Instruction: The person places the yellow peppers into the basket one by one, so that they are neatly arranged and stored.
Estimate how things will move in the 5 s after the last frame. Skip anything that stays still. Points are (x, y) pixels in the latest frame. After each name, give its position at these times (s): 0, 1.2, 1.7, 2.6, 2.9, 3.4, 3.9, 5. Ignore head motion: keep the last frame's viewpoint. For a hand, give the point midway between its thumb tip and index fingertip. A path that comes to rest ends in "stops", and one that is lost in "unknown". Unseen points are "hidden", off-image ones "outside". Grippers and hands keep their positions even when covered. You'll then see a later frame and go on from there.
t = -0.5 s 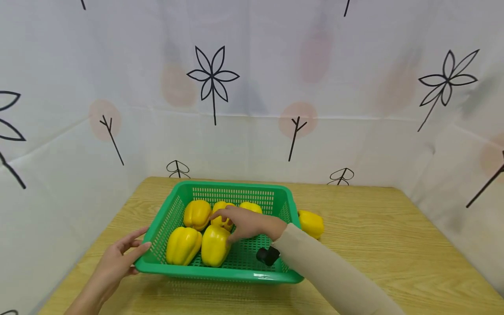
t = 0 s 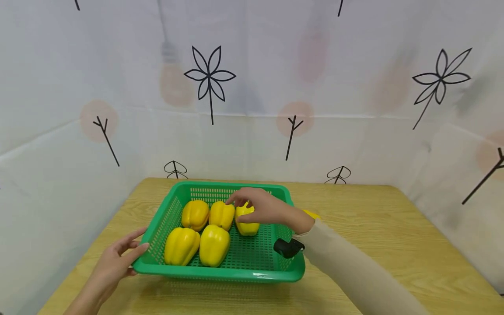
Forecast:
yellow bell pepper: (311, 216) (311, 216) (311, 216) (311, 216) (309, 226) (308, 231) (309, 235) (313, 226)
right hand: (238, 214) (285, 216) (300, 218) (316, 226) (317, 226) (318, 229) (312, 234) (319, 226)

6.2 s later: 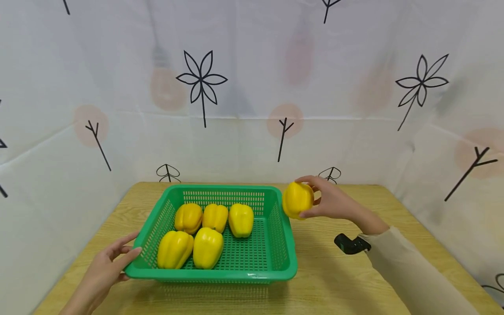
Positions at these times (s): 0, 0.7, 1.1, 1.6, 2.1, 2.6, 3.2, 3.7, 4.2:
yellow bell pepper: (298, 200) (267, 205) (253, 213) (239, 227) (239, 245) (238, 252) stops
right hand: (304, 200) (272, 205) (256, 213) (241, 226) (241, 244) (245, 247) (249, 241) (253, 218) (270, 218)

